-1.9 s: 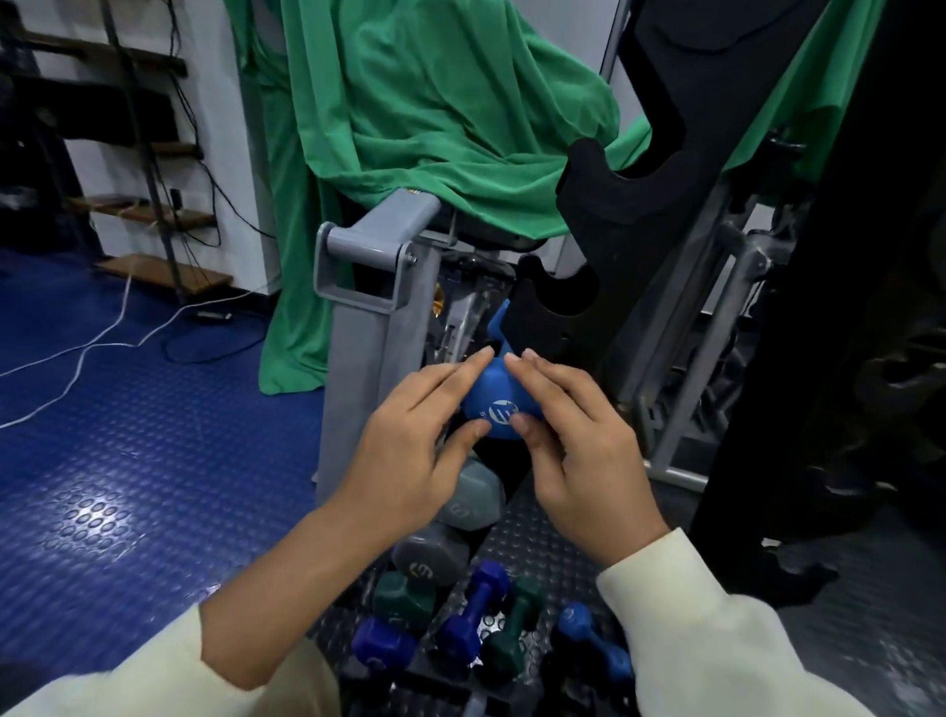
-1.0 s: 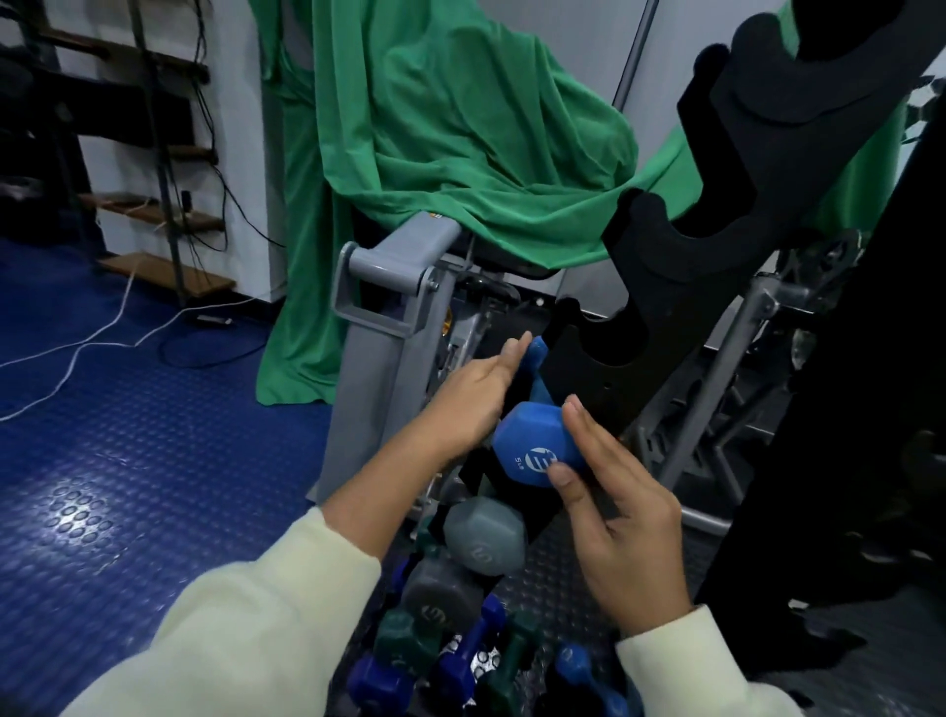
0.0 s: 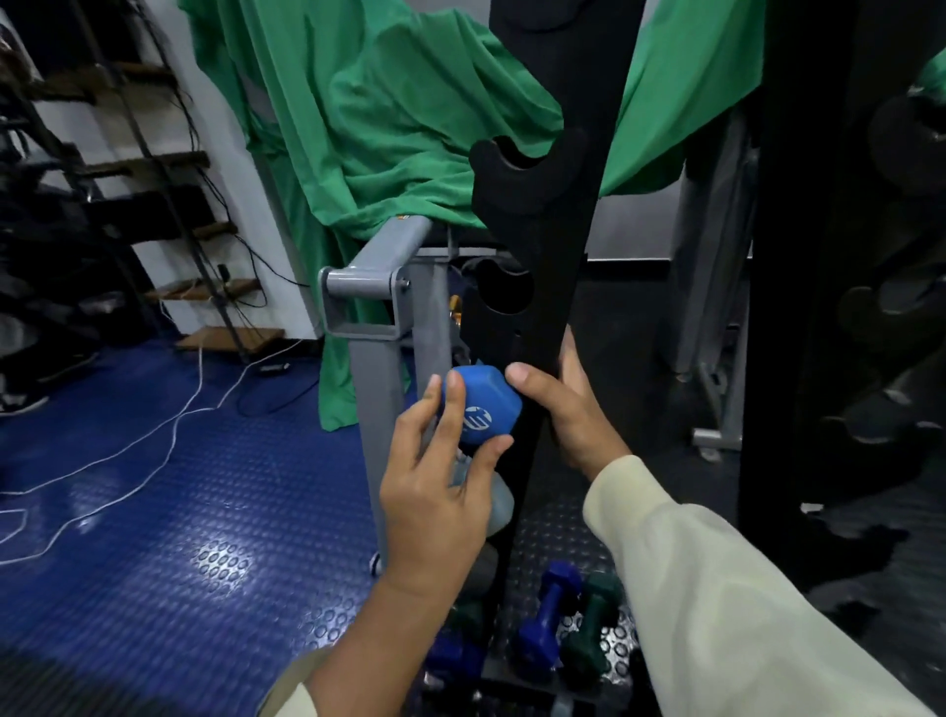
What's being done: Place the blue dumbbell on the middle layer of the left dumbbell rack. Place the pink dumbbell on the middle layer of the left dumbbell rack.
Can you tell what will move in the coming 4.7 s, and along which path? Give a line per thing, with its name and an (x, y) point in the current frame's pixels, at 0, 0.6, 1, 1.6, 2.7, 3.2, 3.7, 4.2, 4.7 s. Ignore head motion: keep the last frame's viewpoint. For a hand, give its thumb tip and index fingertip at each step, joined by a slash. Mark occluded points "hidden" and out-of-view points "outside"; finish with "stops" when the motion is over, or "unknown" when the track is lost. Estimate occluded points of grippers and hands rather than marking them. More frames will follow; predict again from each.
pink dumbbell: hidden hidden outside outside outside outside outside outside (575, 681)
left hand: (500, 437)/(446, 377) (488, 436)/(450, 372) (502, 459)/(455, 381) (554, 651)/(549, 588) outside outside outside outside (542, 716)/(537, 656)
right hand: (502, 368)/(519, 326) (508, 372)/(522, 329) (528, 393)/(546, 364) (584, 543)/(595, 530) outside outside outside outside (604, 706)/(609, 647)

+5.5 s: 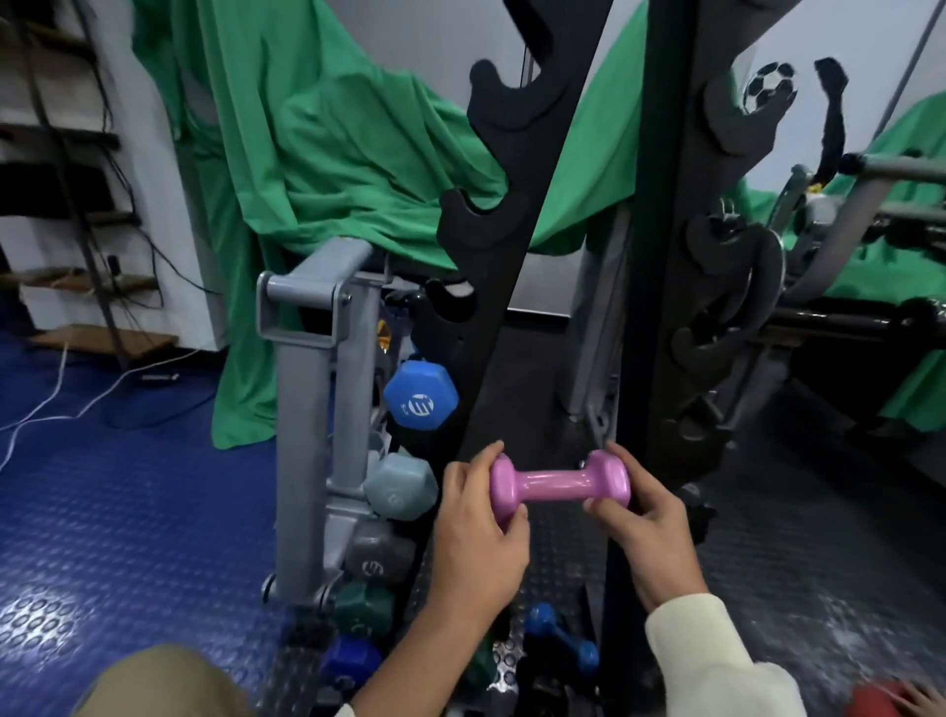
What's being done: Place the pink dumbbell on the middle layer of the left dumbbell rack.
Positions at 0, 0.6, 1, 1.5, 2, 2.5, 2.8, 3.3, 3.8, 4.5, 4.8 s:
pink dumbbell: (559, 483) (527, 342) (433, 288) (435, 279) (437, 284) (436, 283) (443, 292) (441, 290) (439, 290) (437, 260) (442, 293)
left hand: (519, 509)/(502, 442) (490, 355)/(431, 269) (389, 271)/(373, 220) (410, 247)/(409, 213) (405, 251)/(400, 234) (422, 254)/(422, 241) (431, 257)/(437, 240) (437, 258)/(447, 245) (435, 256)/(447, 244) (438, 259)/(452, 253) (437, 258)/(442, 239)
right hand: (590, 511)/(599, 450) (570, 371)/(601, 307) (463, 353)/(505, 272) (424, 338)/(472, 269) (454, 365)/(435, 288) (413, 331)/(422, 249) (420, 344)/(432, 257) (417, 334)/(429, 251) (400, 319)/(411, 256) (410, 293)/(407, 277) (456, 339)/(429, 283)

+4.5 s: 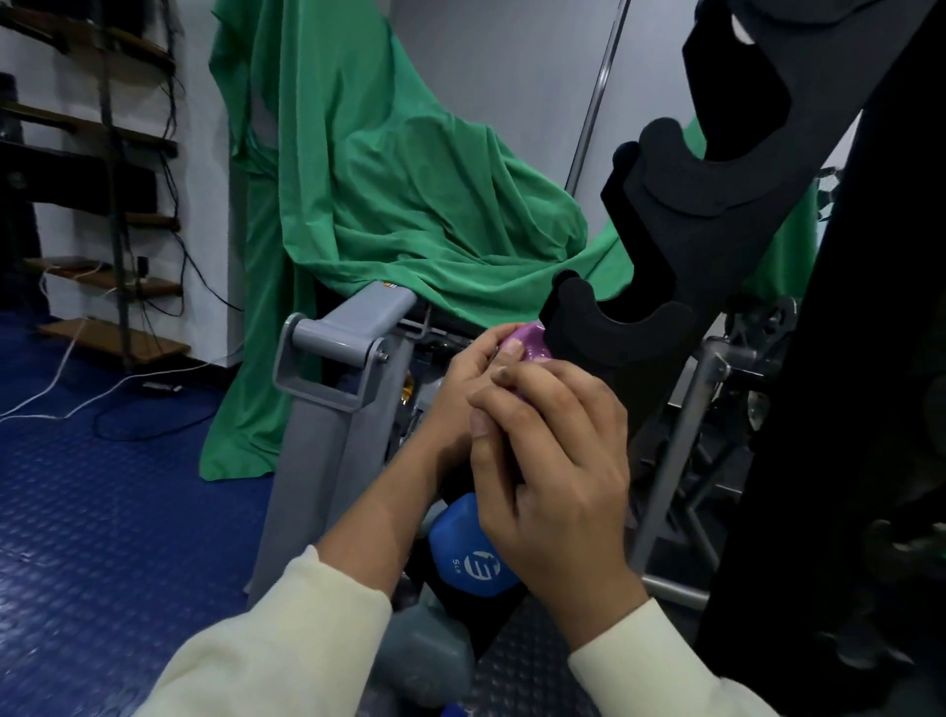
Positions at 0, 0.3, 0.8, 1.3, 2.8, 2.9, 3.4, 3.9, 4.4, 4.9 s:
pink dumbbell: (529, 358) (526, 400) (520, 397) (522, 399) (535, 417) (539, 418) (541, 421) (542, 419) (532, 420) (532, 420)
left hand: (520, 349)/(538, 343) (521, 348)/(526, 321) (484, 359)/(528, 363) (519, 357)/(523, 353) (503, 383)/(504, 343) (534, 437)/(524, 352) (566, 474)/(525, 360) (563, 474)/(517, 357) (624, 642)/(627, 532) outside
right hand: (496, 408)/(493, 384) (546, 479)/(526, 400) (526, 457)/(516, 377) (516, 461)/(507, 383) (661, 378)/(658, 359) (604, 382)/(605, 342) (585, 410)/(563, 353) (573, 411)/(549, 370) (626, 505)/(615, 435) outside/(625, 649)

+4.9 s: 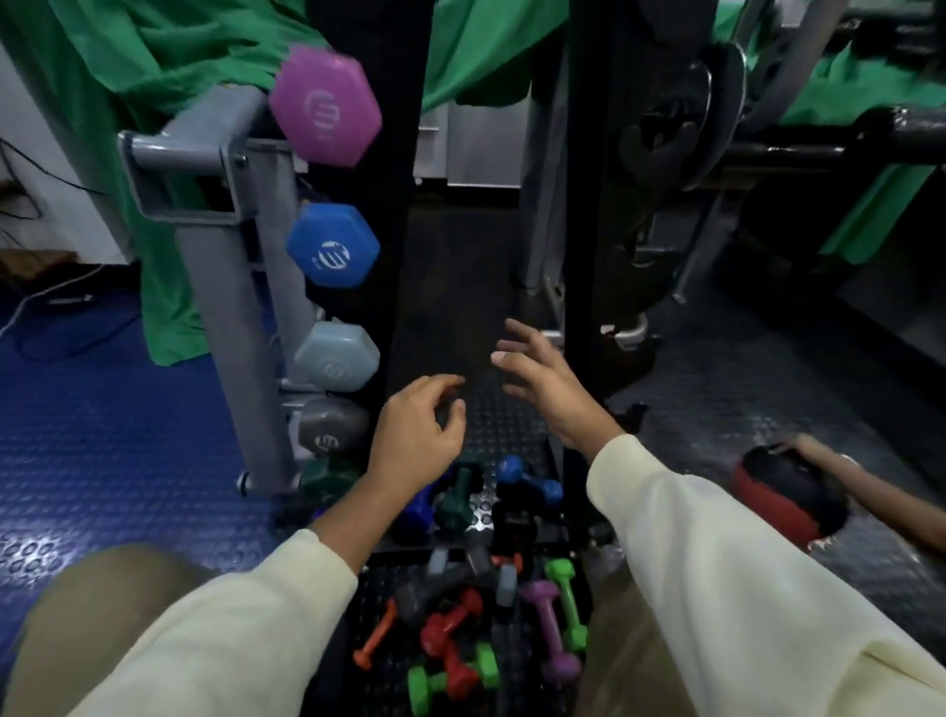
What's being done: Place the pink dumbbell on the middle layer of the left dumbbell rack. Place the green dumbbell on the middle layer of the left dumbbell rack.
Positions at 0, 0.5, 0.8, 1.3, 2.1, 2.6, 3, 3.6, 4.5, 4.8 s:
bright green dumbbell: (452, 679) (452, 679) (452, 679) (452, 679) (452, 679) (461, 672) (456, 681) (468, 640) (491, 421) (503, 340)
red dumbbell: (451, 661) (451, 661) (451, 661) (450, 644) (477, 605) (476, 628) (476, 628) (476, 628) (476, 628) hidden
left hand: (461, 401)/(463, 378) (431, 535)/(430, 522) (436, 592)/(430, 590) (477, 660)/(464, 686) (486, 604)/(494, 617) (436, 657)/(420, 650) (439, 678)/(423, 669) (452, 636)/(435, 621) (471, 430)/(451, 399) (479, 371)/(458, 317)
right hand: (491, 357)/(501, 324) (518, 499)/(533, 490) (490, 565)/(504, 554) (480, 627)/(489, 626) (499, 663)/(496, 661) (483, 673)/(483, 650) (477, 683)/(483, 644) (489, 640)/(494, 618) (514, 434)/(523, 405) (533, 343)/(540, 319)

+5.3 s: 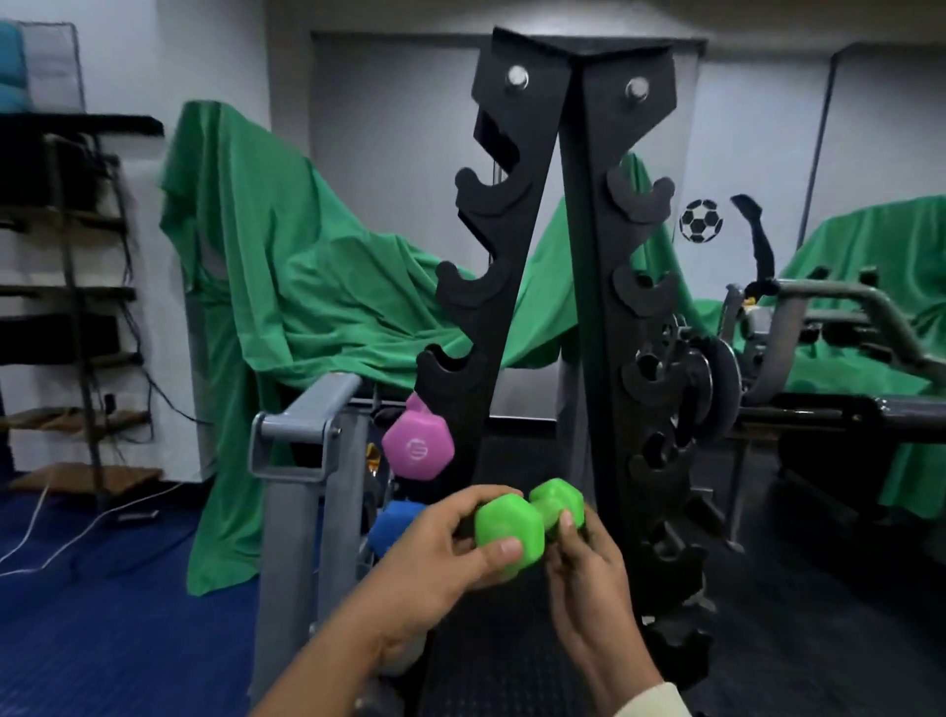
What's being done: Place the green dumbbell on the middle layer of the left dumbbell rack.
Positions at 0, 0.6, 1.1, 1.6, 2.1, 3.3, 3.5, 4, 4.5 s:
bright green dumbbell: (529, 519) (406, 334) (410, 341) (436, 337) (437, 349) (436, 352) (435, 353) (442, 350) (441, 348)
left hand: (521, 553)/(520, 504) (430, 398)/(405, 323) (445, 366)/(416, 319) (459, 362)/(441, 313) (454, 356)/(444, 318) (430, 288)/(461, 313) (408, 284)/(447, 313) (475, 357)/(423, 318) (471, 368)/(423, 314)
right hand: (559, 517)/(549, 498) (493, 337)/(523, 303) (493, 337)/(504, 317) (489, 334)/(505, 310) (483, 335)/(501, 313) (467, 338)/(488, 323) (463, 336)/(469, 336) (460, 346)/(450, 352) (463, 344)/(445, 350)

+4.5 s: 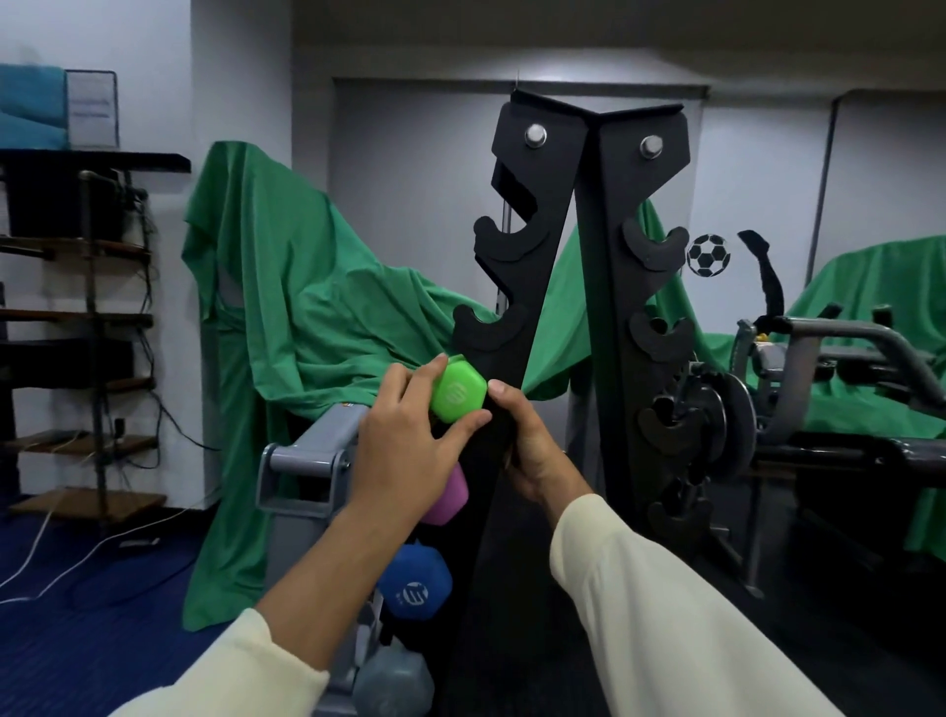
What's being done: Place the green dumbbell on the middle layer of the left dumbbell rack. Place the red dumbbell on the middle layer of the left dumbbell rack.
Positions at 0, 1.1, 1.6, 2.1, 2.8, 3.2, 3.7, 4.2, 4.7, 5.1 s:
left hand: (487, 412)/(440, 355) (498, 411)/(457, 339) (564, 507)/(554, 448) (539, 672)/(522, 609) outside outside outside outside outside outside
right hand: (479, 385)/(459, 388) (500, 387)/(505, 392) (569, 458)/(547, 463) (564, 620)/(552, 622) outside outside outside outside outside outside

